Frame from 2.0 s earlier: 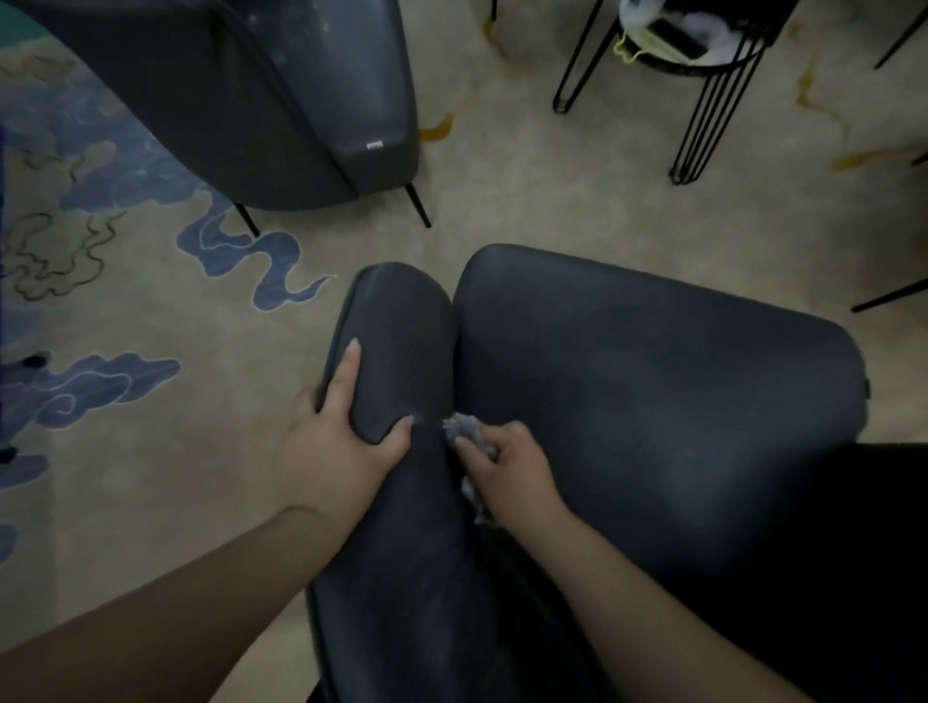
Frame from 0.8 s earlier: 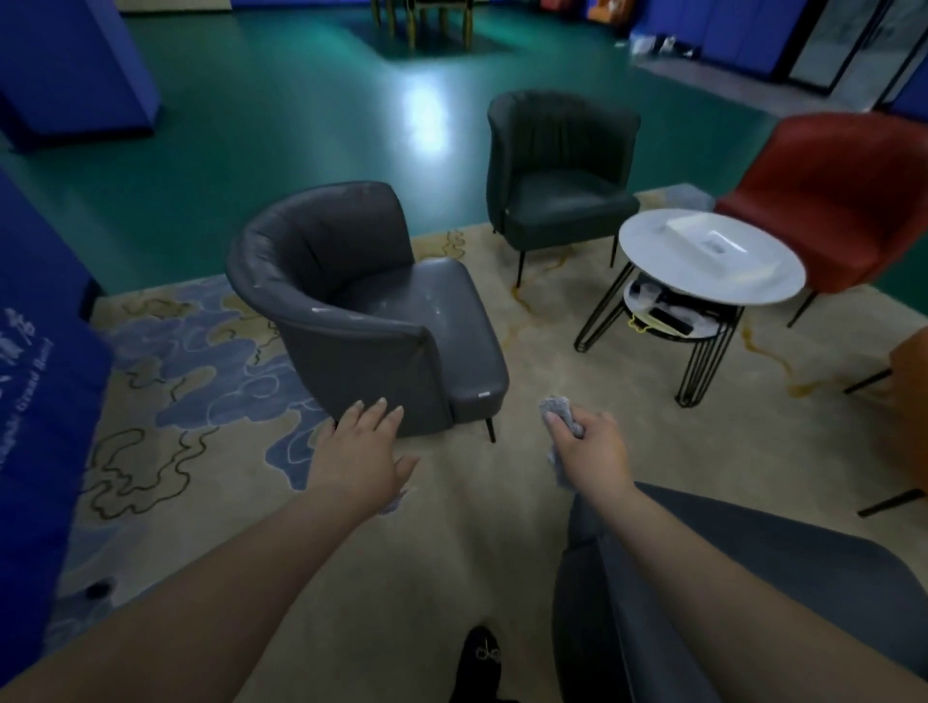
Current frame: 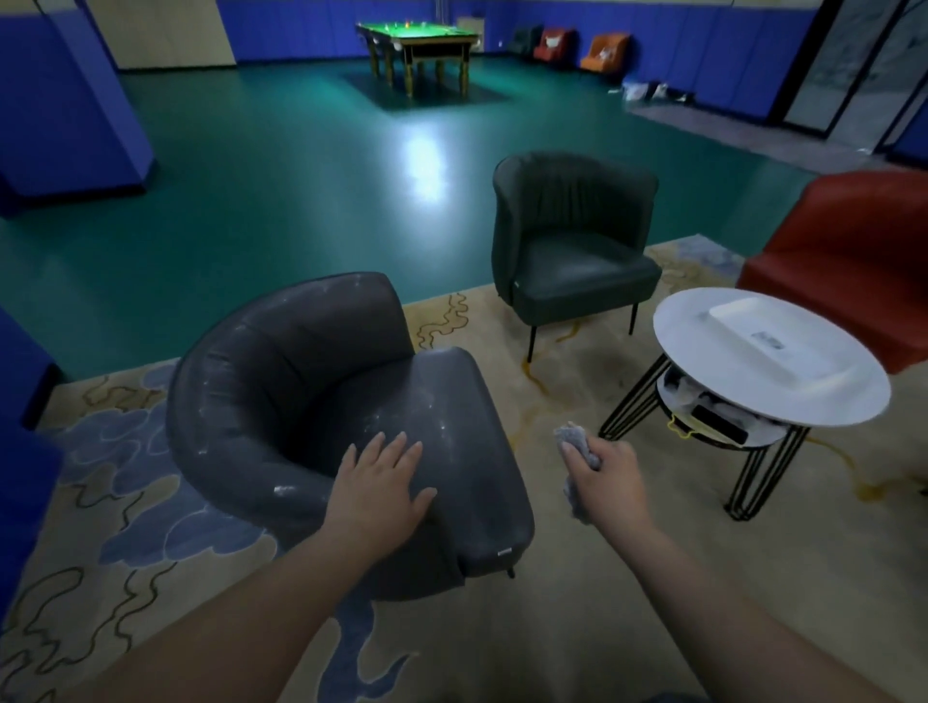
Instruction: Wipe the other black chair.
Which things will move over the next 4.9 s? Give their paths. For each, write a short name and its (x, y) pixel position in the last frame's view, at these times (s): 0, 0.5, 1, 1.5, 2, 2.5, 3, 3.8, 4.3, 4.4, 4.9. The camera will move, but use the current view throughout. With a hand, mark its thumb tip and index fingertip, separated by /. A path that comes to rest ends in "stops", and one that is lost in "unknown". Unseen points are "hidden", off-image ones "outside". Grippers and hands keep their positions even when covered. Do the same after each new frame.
small gray cleaning cloth: (574, 442) (578, 350) (569, 282) (495, 275) (431, 312) (412, 398) (399, 457) (379, 463) (418, 488) (438, 487) (415, 455)
left hand: (433, 481)/(417, 432) (450, 395)/(434, 365) (473, 369)/(445, 355) (439, 368)/(407, 364) (432, 401)/(402, 416) (433, 455)/(409, 473) (441, 471)/(419, 495) (444, 496)/(421, 502) (448, 496)/(426, 506) (450, 497)/(427, 506) (464, 483)/(437, 496)
right hand: (566, 445)/(572, 471) (574, 353)/(571, 363) (567, 284)/(565, 289) (495, 276)/(500, 279) (431, 311)/(425, 314) (416, 398)/(401, 401) (407, 454)/(392, 457) (386, 463)/(371, 465) (425, 486)/(419, 490) (449, 483)/(440, 489) (423, 453)/(410, 457)

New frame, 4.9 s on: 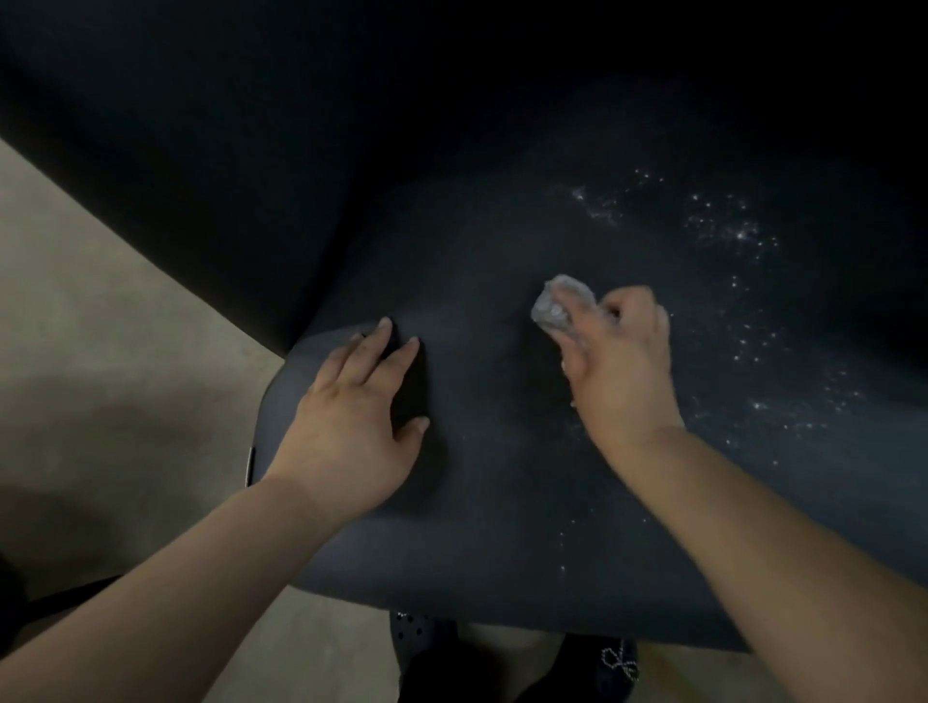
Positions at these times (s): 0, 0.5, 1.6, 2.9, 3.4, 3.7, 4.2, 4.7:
small gray cleaning cloth: (561, 304) (507, 364) (645, 436) (706, 455) outside (810, 359) (865, 317) (780, 329)
left hand: (428, 415)/(413, 326) (435, 457)/(405, 357) (486, 536)/(465, 409) (596, 481)/(598, 364) (605, 414)/(593, 317) (611, 401)/(598, 307) stops
right hand: (561, 331)/(557, 287) (497, 404)/(497, 352) (636, 477)/(635, 423) (685, 466)/(683, 450) (922, 411)/outside (794, 373)/(802, 379) (829, 336)/(860, 350) (756, 341)/(758, 346)

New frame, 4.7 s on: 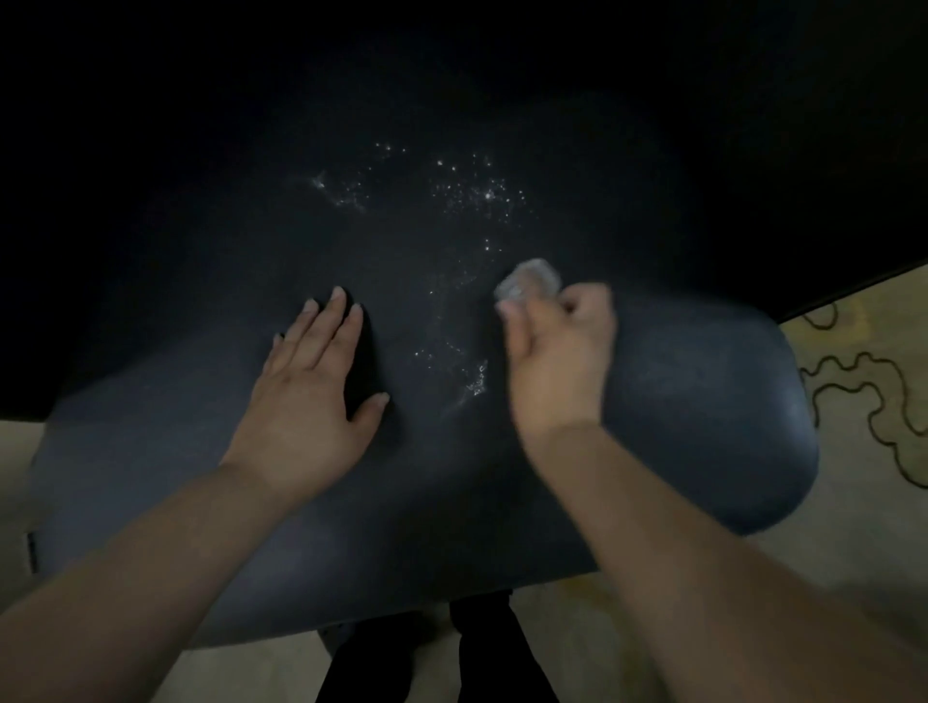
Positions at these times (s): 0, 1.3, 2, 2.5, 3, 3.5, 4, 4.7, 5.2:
small gray cleaning cloth: (528, 284) (397, 367) (395, 268) (464, 225) (486, 176) (435, 140) (401, 76) (412, 132) (442, 139)
left hand: (385, 393)/(354, 297) (277, 394)/(273, 315) (263, 378)/(249, 300) (296, 348)/(260, 263) (344, 326)/(303, 243) (308, 283)/(223, 202) (309, 281)/(220, 203) (306, 280)/(212, 197) (298, 298)/(217, 197)
right hand: (512, 299)/(511, 305) (378, 393)/(389, 357) (387, 290)/(395, 283) (432, 260)/(430, 275) (493, 194)/(502, 199) (434, 158)/(438, 158) (397, 109)/(411, 101) (416, 150)/(426, 145) (428, 167)/(444, 171)

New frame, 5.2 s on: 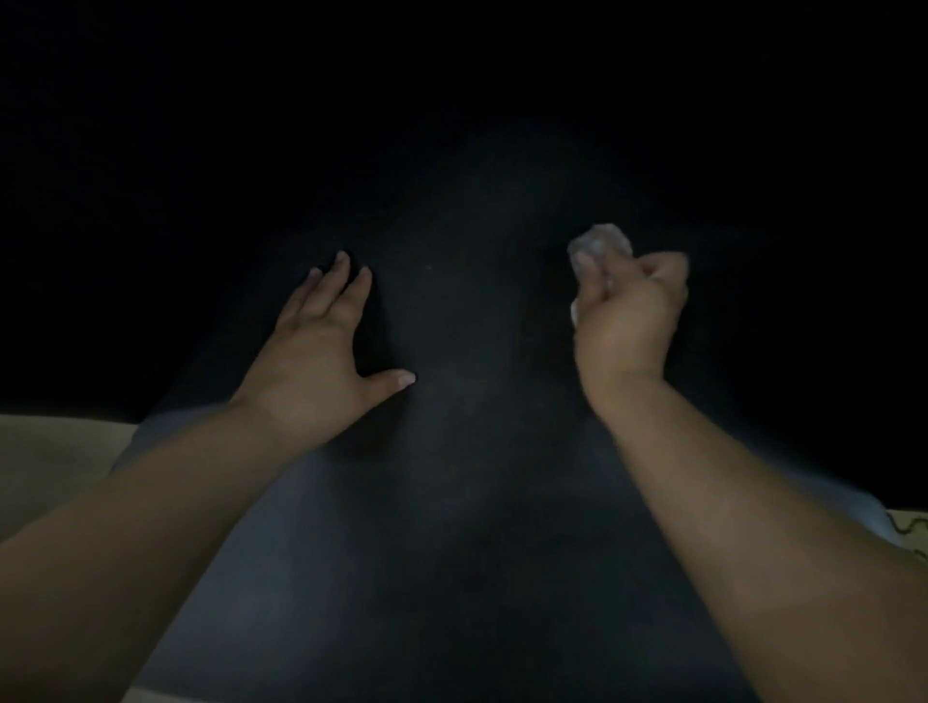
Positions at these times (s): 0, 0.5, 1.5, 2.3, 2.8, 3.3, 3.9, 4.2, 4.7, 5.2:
small gray cleaning cloth: (599, 249) (418, 239) (715, 185) (783, 261) hidden hidden hidden hidden hidden hidden
left hand: (416, 372)/(364, 253) (397, 392)/(342, 285) (542, 356)/(527, 244) (468, 281)/(481, 182) unknown
right hand: (573, 269)/(592, 281) (410, 261)/(414, 254) (703, 205)/(728, 196) (787, 249)/(784, 285) unknown

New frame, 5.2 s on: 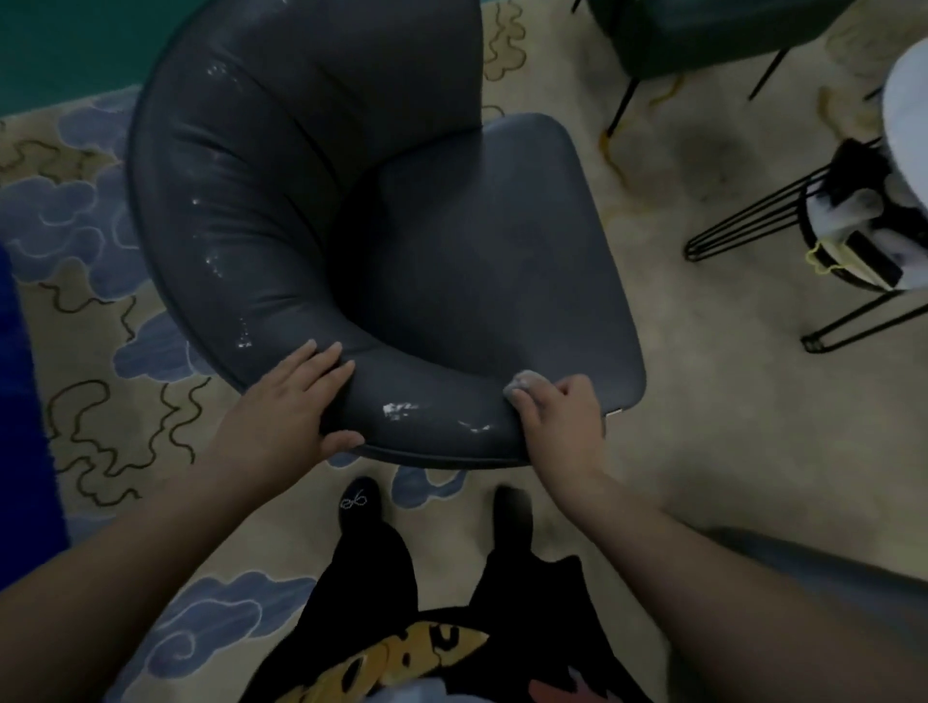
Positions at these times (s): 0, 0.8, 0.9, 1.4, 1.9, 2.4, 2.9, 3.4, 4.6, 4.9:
small gray cleaning cloth: (525, 387) (496, 390) (513, 393) (469, 384) (368, 353) (298, 316) (254, 285) (218, 250) (221, 219) (237, 155)
left hand: (364, 434)/(348, 351) (337, 433)/(354, 351) (331, 430)/(347, 349) (273, 389)/(297, 303) (196, 341)/(238, 269) (172, 330)/(204, 275) (166, 314)/(192, 260) (175, 264)/(153, 168) (172, 249)/(148, 152) (171, 225)/(138, 132)
right hand: (515, 389)/(510, 387) (484, 396)/(490, 394) (502, 396)/(511, 395) (455, 387)/(472, 385) (354, 352)/(370, 358) (279, 318)/(301, 318) (235, 291)/(262, 282) (197, 257)/(225, 241) (213, 229)/(222, 214) (230, 152)/(252, 146)

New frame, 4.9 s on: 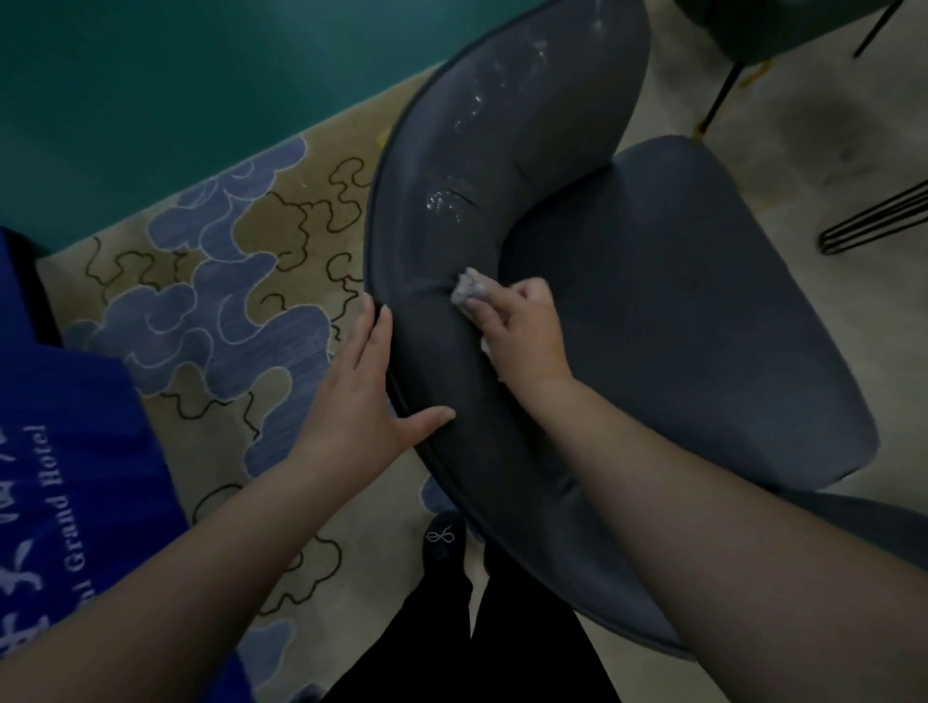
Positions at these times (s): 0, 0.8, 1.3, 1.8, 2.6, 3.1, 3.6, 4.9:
small gray cleaning cloth: (471, 294) (448, 233) (438, 186) (459, 170) (475, 191) (468, 118) (491, 54) (510, 78)
left hand: (454, 412)/(380, 300) (443, 266)/(366, 188) (446, 253)/(369, 184) (446, 252)/(371, 182) (453, 237)/(374, 159) (468, 157)/(425, 63) (474, 148)/(425, 51) (498, 122)/(471, 27)
right hand: (470, 295)/(481, 277) (450, 244)/(445, 205) (443, 196)/(431, 163) (458, 176)/(457, 146) (469, 202)/(472, 170) (457, 131)/(456, 103) (484, 52)/(495, 46) (505, 77)/(511, 56)

